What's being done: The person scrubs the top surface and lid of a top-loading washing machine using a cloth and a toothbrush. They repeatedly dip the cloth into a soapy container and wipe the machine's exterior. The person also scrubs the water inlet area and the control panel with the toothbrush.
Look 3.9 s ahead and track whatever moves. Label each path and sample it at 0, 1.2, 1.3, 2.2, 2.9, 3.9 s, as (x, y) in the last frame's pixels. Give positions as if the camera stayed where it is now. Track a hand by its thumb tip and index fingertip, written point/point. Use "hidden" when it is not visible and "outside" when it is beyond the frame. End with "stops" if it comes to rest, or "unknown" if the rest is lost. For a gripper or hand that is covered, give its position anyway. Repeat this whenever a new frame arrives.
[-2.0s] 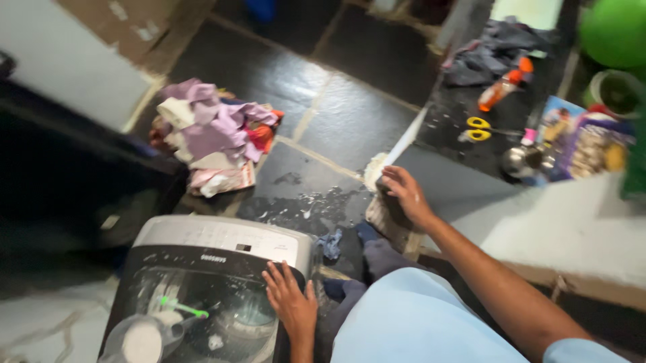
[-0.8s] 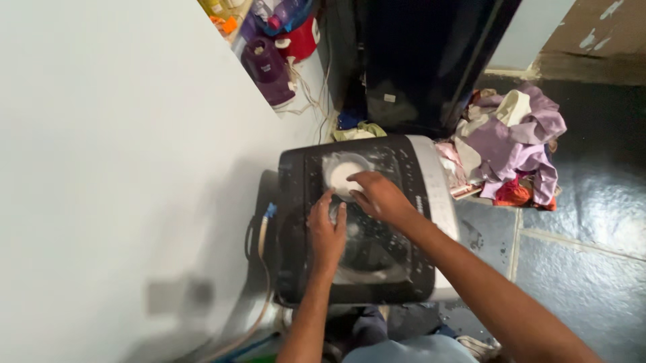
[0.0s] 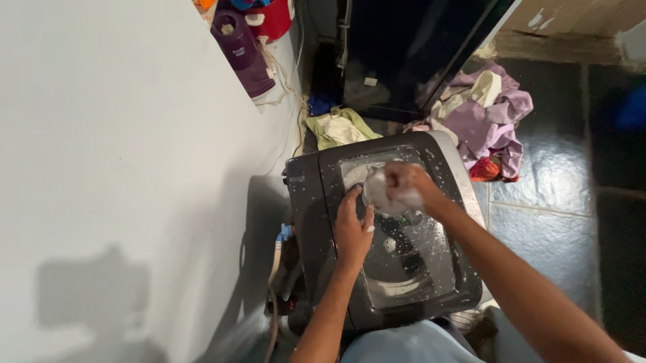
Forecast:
green toothbrush: hidden (432, 178) (418, 174) hidden hidden (389, 196)
left hand: (371, 207)/(358, 188) (368, 227)/(344, 196) (369, 228)/(344, 198) (364, 212)/(350, 188) (361, 213)/(354, 190) (358, 218)/(348, 199)
right hand: (393, 194)/(392, 187) (427, 179)/(433, 168) (414, 180)/(418, 170) (386, 205)/(377, 194) (374, 214)/(372, 203) (404, 202)/(398, 196)

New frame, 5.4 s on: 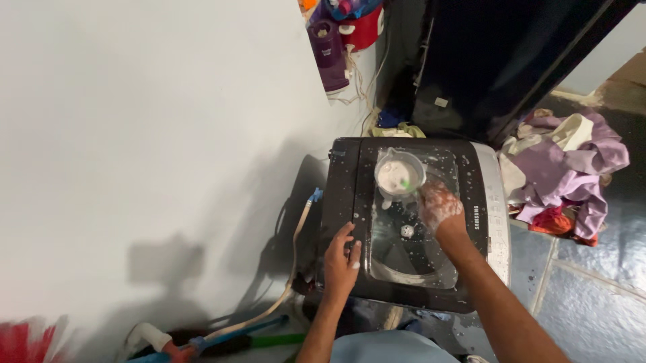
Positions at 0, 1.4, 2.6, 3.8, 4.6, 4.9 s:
green toothbrush: (412, 190) (320, 161) (331, 170) (331, 173) (327, 170) (315, 161)
left hand: (359, 242)/(351, 225) (316, 165)/(321, 171) (327, 173)/(332, 174) (327, 177)/(330, 177) (323, 176)/(327, 173) (311, 166)/(310, 156)
right hand: (420, 194)/(420, 194) (325, 178)/(326, 168) (320, 172)/(327, 159) (317, 169)/(329, 152) (320, 168)/(328, 153) (323, 170)/(327, 155)

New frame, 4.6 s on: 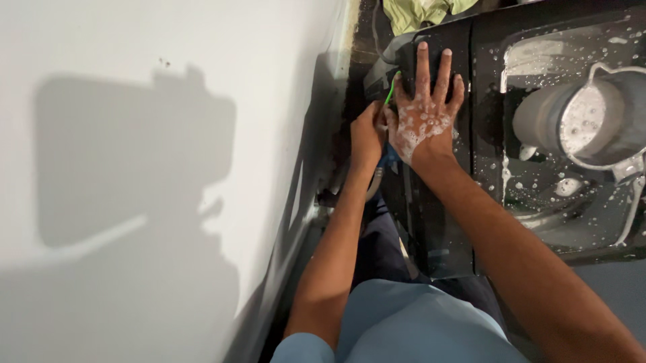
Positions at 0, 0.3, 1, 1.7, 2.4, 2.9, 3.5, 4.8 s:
green toothbrush: (389, 97) (378, 98) (382, 94) (384, 96) (372, 89) (377, 90) (370, 91) (384, 86)
left hand: (385, 111)/(387, 103) (370, 108)/(368, 91) (369, 106)/(373, 97) (376, 118)/(375, 110) (367, 109)/(366, 112) (369, 97)/(371, 109) (366, 103)/(366, 111) (383, 101)/(378, 106)
right hand: (390, 110)/(400, 75) (397, 112)/(397, 79) (400, 112)/(398, 80) (398, 110)/(396, 80) (402, 114)/(403, 72) (407, 112)/(404, 71) (409, 113)/(403, 74) (416, 111)/(444, 68)

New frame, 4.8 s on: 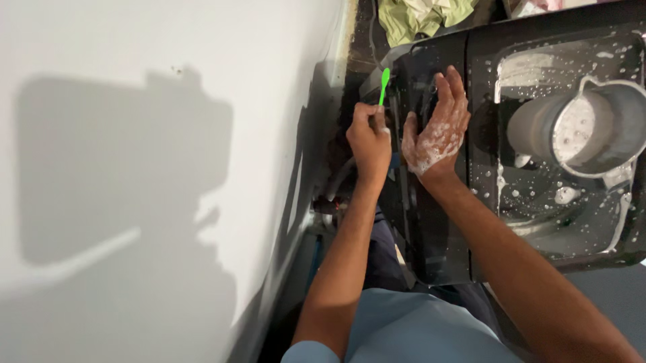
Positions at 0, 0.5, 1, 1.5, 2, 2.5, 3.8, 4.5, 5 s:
green toothbrush: (383, 94) (391, 99) (380, 95) (368, 83) (380, 84) (379, 79) (389, 104) (393, 111) (398, 139)
left hand: (382, 108)/(377, 113) (389, 113)/(385, 118) (374, 105)/(371, 114) (361, 95)/(359, 94) (369, 103)/(369, 100) (375, 94)/(374, 97) (383, 117)/(383, 126) (388, 125)/(386, 124) (393, 151)/(391, 149)
right hand: (414, 118)/(442, 77) (415, 116)/(438, 77) (415, 114)/(433, 76) (410, 121)/(420, 82) (408, 121)/(417, 84) (409, 118)/(419, 81) (411, 120)/(418, 84) (410, 122)/(417, 84) (438, 116)/(439, 86)

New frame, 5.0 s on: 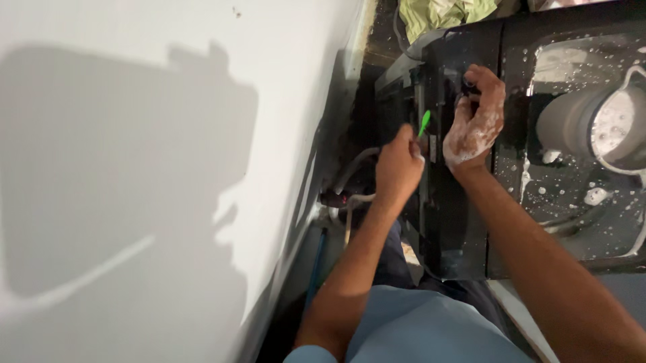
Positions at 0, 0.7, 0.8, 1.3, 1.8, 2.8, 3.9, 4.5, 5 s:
green toothbrush: (423, 128) (425, 212) (421, 225) (414, 207) (446, 215) (493, 239) (464, 253) (548, 181) (625, 115)
left hand: (416, 140)/(414, 138) (423, 225)/(420, 221) (416, 236)/(414, 232) (408, 211)/(400, 210) (445, 228)/(445, 227) (495, 288)/(487, 291) (404, 260)/(403, 251) (428, 260)/(427, 250) (470, 283)/(468, 275)
right hand: (467, 105)/(474, 72) (464, 109)/(464, 88) (459, 116)/(458, 95) (442, 250)/(432, 225) (469, 262)/(483, 219) (522, 238)/(510, 227) (483, 253)/(489, 233) (617, 154)/(594, 131) outside/(622, 103)

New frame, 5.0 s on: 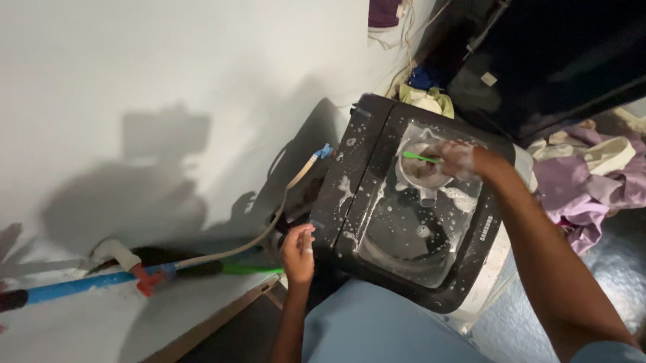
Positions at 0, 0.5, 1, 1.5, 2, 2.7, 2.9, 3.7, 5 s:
green toothbrush: (424, 158) (446, 153) (463, 189) (454, 202) (455, 173) (400, 195) (348, 219) (288, 231) (296, 237)
left hand: (308, 231)/(311, 227) (371, 203)/(371, 193) (411, 171)/(404, 172) (422, 176)/(414, 175) (419, 173)/(414, 175) (371, 199)/(377, 193) (354, 231)/(355, 223) (288, 234)/(294, 234) (293, 246)/(293, 244)
right hand: (434, 170)/(427, 155) (461, 157)/(454, 152) (477, 196)/(479, 186) (471, 208)/(474, 205) (466, 186)/(468, 186) (423, 209)/(434, 206) (364, 230)/(376, 222) (298, 237)/(302, 231) (309, 222)/(308, 219)

